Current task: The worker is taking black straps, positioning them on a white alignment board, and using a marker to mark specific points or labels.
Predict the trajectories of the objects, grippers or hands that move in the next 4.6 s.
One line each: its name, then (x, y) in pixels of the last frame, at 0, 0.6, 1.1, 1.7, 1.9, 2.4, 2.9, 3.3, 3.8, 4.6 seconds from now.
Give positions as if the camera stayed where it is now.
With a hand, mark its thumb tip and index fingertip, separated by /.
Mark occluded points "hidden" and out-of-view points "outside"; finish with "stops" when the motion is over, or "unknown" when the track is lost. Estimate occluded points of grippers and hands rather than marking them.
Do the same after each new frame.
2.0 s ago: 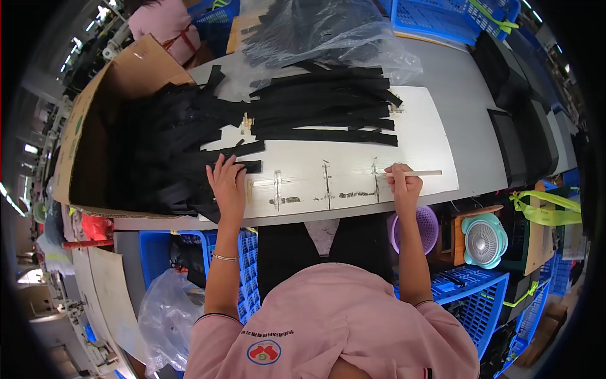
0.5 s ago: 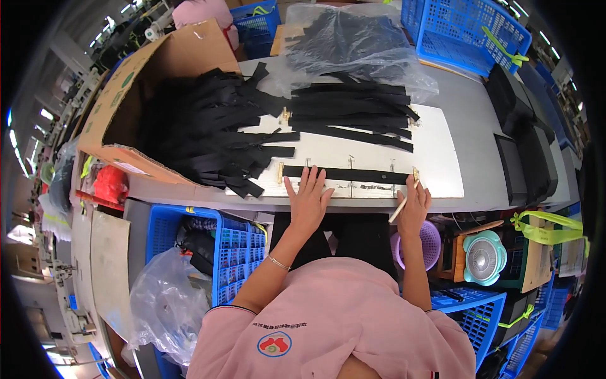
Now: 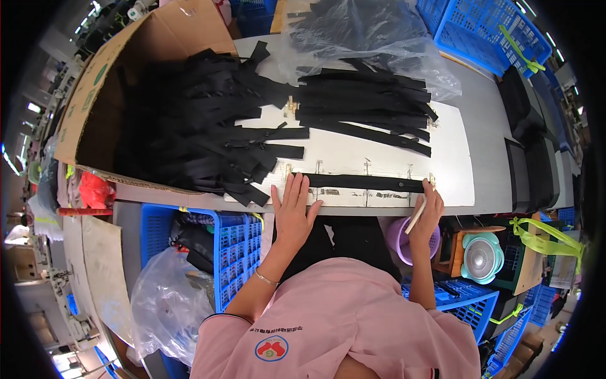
white marking pencil: (418, 212) (352, 178) (351, 179) (355, 183) (396, 182) (389, 182) (391, 184) (387, 186) (435, 184) (428, 186)
right hand: (418, 196)/(425, 181) (330, 174)/(326, 174) (329, 174)/(327, 174) (330, 184)/(328, 190) (377, 175)/(368, 181) (371, 175)/(370, 179) (372, 176)/(370, 181) (369, 181)/(370, 189) (420, 177)/(412, 183) (413, 181)/(408, 189)

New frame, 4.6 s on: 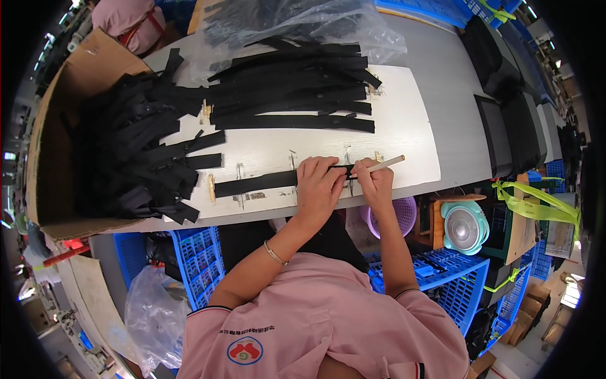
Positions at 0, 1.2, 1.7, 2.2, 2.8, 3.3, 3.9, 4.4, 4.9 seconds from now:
white marking pencil: (379, 166) (396, 167) (391, 170) (371, 189) (359, 210) (382, 202) (386, 202) (385, 202) (296, 186)
black zipper strap: (296, 178) (291, 138) stops
black zipper strap: hidden hidden (151, 163) (238, 174) (237, 182) (294, 181) stops
left hand: (342, 179)/(341, 172) (261, 165)/(265, 141) (197, 151)/(197, 143) (293, 172)/(296, 163) (288, 178)/(289, 169) (285, 182)/(286, 171) (267, 188)/(252, 166) (254, 209)/(239, 188) (257, 208)/(242, 187)
right hand: (358, 163)/(355, 172) (378, 157)/(367, 163) (375, 152)/(368, 141) (357, 168)/(358, 160) (345, 196)/(353, 178) (372, 189)/(376, 172) (376, 185)/(379, 168) (379, 185)/(381, 166) (270, 182)/(266, 175)

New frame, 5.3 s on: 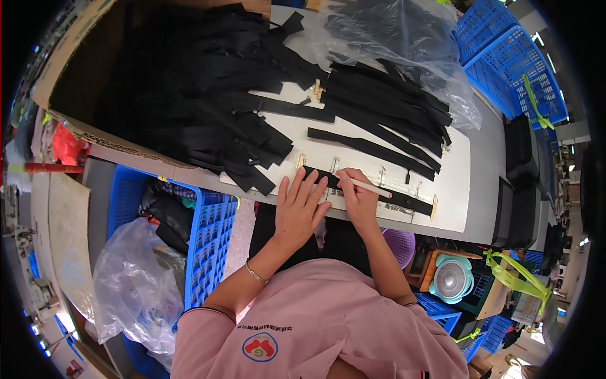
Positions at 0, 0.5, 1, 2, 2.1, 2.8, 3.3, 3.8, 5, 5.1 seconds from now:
white marking pencil: (363, 185) (361, 188) (411, 198) (402, 200) (403, 202) (438, 212) stops
black zipper strap: (371, 189) (372, 190) (371, 191) (373, 193) (373, 193) (375, 192) (372, 194) (373, 193) (378, 154) (378, 154)
left hand: (326, 205)/(326, 180) (327, 205)/(324, 179) (322, 205)/(323, 180) (365, 198)/(370, 192) (365, 198)/(370, 192) (364, 198)/(367, 192) (403, 208)/(407, 202) (403, 208)/(407, 203) (308, 176)/(312, 168) (279, 167)/(279, 156)
right hand: (341, 176)/(339, 173) (339, 183)/(335, 186) (393, 186)/(385, 189) (383, 187)/(380, 192) (384, 189)/(380, 194) (424, 199)/(414, 203) (419, 199)/(412, 201) (420, 200)/(414, 204) (425, 197)/(421, 189) (425, 197)/(421, 189)

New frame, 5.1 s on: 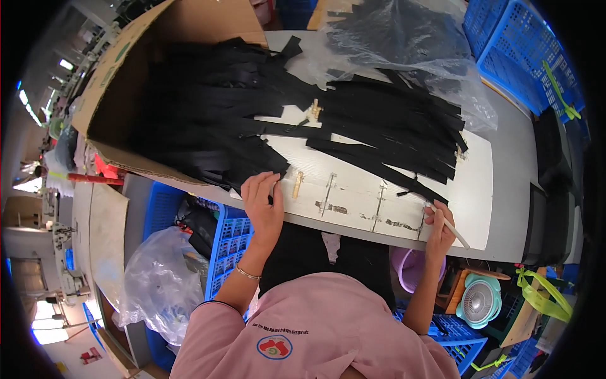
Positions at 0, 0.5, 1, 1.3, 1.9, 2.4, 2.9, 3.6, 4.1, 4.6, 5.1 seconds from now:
white marking pencil: (449, 226) (452, 222) (454, 216) (452, 215) (420, 245) (437, 247) (412, 227) (363, 198) (362, 200) (414, 210) (408, 210)
black zipper strap: hidden hidden (223, 160) (286, 172) (354, 190) (375, 204) stops
left hand: (281, 186)/(280, 176) (290, 156)/(287, 142) (261, 172)/(257, 167) (341, 187)/(340, 185) (373, 220)/(382, 205) (333, 217)/(323, 189) (330, 220)/(321, 193) (333, 221)/(323, 193) (333, 221)/(324, 193) (330, 220)/(321, 194) (371, 230)/(371, 205)
right hand: (438, 212)/(434, 203) (440, 207)/(435, 200) (441, 204)/(437, 197) (442, 201)/(437, 194) (415, 234)/(425, 214) (431, 235)/(443, 218) (399, 212)/(393, 200) (340, 189)/(338, 188) (338, 196)/(335, 199) (395, 199)/(387, 201) (391, 198)/(386, 201)

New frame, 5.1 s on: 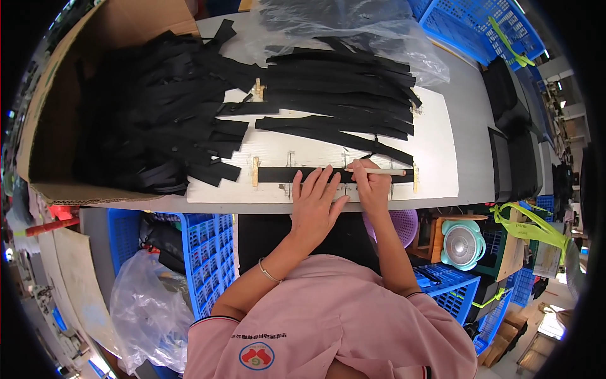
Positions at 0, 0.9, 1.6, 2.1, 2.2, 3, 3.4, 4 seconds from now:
white marking pencil: (376, 171) (407, 186) (404, 207) (409, 203) (410, 199) (413, 177) (408, 179) hidden
right hand: (356, 164)/(350, 168) (385, 174)/(379, 173) (394, 185)/(400, 173) (395, 182)/(401, 171) (397, 180)/(401, 171) (397, 167)/(391, 171) (392, 172)/(389, 179) (513, 305)/(504, 303)

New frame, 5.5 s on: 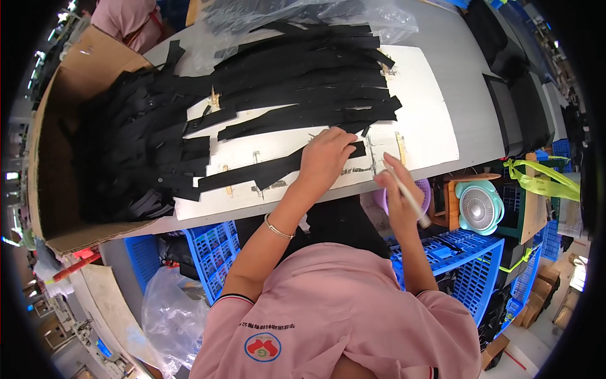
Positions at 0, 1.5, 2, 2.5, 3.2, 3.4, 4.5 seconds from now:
white marking pencil: (406, 193) (387, 186) (401, 186) (302, 156) (299, 159) (296, 162) (351, 150)
black zipper strap: (284, 166) (311, 161) (314, 160) stops
left hand: (351, 150)/(352, 140) (316, 194)/(305, 162) (274, 197)/(252, 173) (280, 195)/(256, 170) (280, 195)/(256, 169) unknown
right hand: (385, 172)/(383, 154) (377, 174)/(379, 157) (391, 163)/(389, 147) (275, 159)/(274, 161) (275, 164)/(277, 166) (272, 168)/(275, 171) (326, 147)/(326, 152)

